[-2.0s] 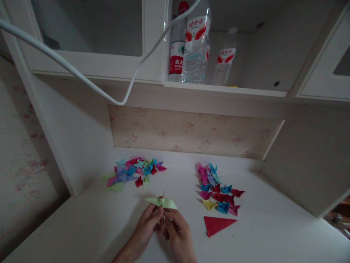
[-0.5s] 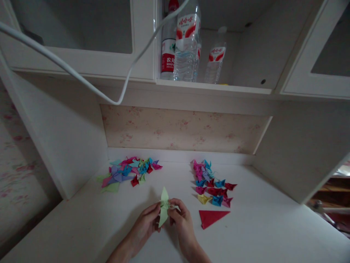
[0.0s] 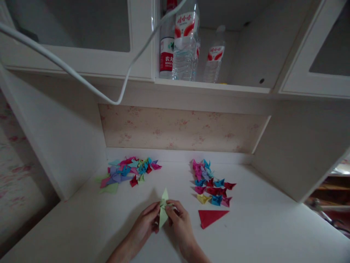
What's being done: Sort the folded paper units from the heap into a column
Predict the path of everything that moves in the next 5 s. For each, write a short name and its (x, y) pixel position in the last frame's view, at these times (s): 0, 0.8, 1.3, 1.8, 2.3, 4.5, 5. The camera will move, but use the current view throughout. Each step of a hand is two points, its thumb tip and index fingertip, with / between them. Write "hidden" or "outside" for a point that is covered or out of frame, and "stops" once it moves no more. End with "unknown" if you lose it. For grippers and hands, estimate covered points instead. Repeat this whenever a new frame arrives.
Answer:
light green paper crane: (164, 207) (162, 207) (161, 209) (160, 210) (163, 207) (211, 164) (215, 167)
right hand: (167, 206)/(165, 205) (164, 209)/(162, 207) (164, 208)/(161, 206) (162, 213)/(162, 206) (166, 207)/(163, 205) (214, 159)/(215, 159) (219, 161)/(221, 162)

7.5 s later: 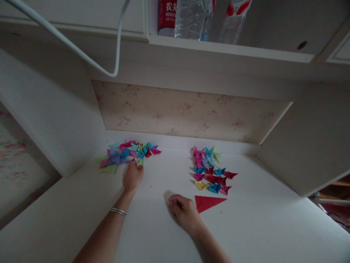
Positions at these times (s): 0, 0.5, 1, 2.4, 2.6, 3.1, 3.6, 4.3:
light green paper crane: (140, 162) (140, 161) (142, 163) (173, 192) stops
left hand: (141, 165)/(137, 163) (138, 165)/(138, 165) (138, 165)/(139, 164) (168, 197)/(169, 198) (167, 194)/(168, 193) (169, 194)/(169, 195) (169, 196)/(170, 198) (168, 193)/(168, 193)
right hand: (171, 203)/(168, 205) (171, 203)/(168, 206) (171, 204)/(169, 207) (181, 191)/(177, 197) (180, 193)/(176, 198) (181, 192)/(177, 197) (182, 193)/(177, 194) (182, 193)/(179, 198)

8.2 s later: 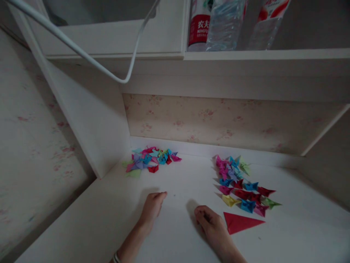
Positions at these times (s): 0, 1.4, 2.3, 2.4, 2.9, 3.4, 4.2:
red paper crane: (153, 169) (192, 188) (192, 205) (193, 206) (195, 206) (194, 204) (194, 208)
right hand: (197, 210)/(195, 217) (199, 189)/(198, 197) (201, 205)/(197, 209) (202, 205)/(197, 209) (206, 202)/(201, 205) (205, 202)/(199, 198) (203, 204)/(199, 212)

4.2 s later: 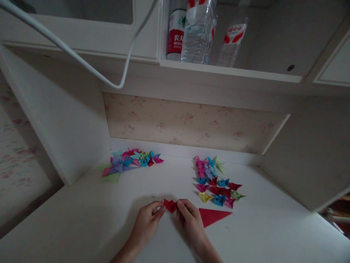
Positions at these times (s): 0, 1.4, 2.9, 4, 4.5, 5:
red paper crane: (171, 206) (172, 207) (251, 211) (242, 207) stops
left hand: (167, 206)/(169, 206) (168, 207)/(172, 203) (175, 223)/(175, 223) (150, 199)/(152, 198) (126, 163)/(124, 160) (124, 164)/(125, 164)
right hand: (179, 201)/(175, 210) (179, 203)/(175, 206) (258, 212)/(255, 213) unknown

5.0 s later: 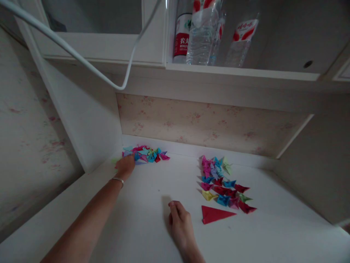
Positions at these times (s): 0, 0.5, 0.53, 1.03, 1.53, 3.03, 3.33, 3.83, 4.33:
blue paper crane: (136, 157) (149, 172) (151, 174) (162, 191) (172, 204) (174, 201) (173, 205) (172, 203) (210, 175)
left hand: (134, 158)/(134, 159) (142, 173)/(145, 170) (144, 175)/(147, 172) (163, 192)/(165, 194) (171, 203)/(173, 205) (170, 201)/(172, 202) (170, 200)/(172, 201) (170, 199)/(172, 201) (207, 173)/(206, 173)
right hand: (171, 202)/(167, 209) (173, 201)/(169, 208) (173, 201)/(170, 207) (179, 198)/(174, 202) (179, 200)/(170, 204) (183, 201)/(181, 203) (179, 206)/(180, 203) (180, 204)/(180, 202) (182, 202)/(180, 202)

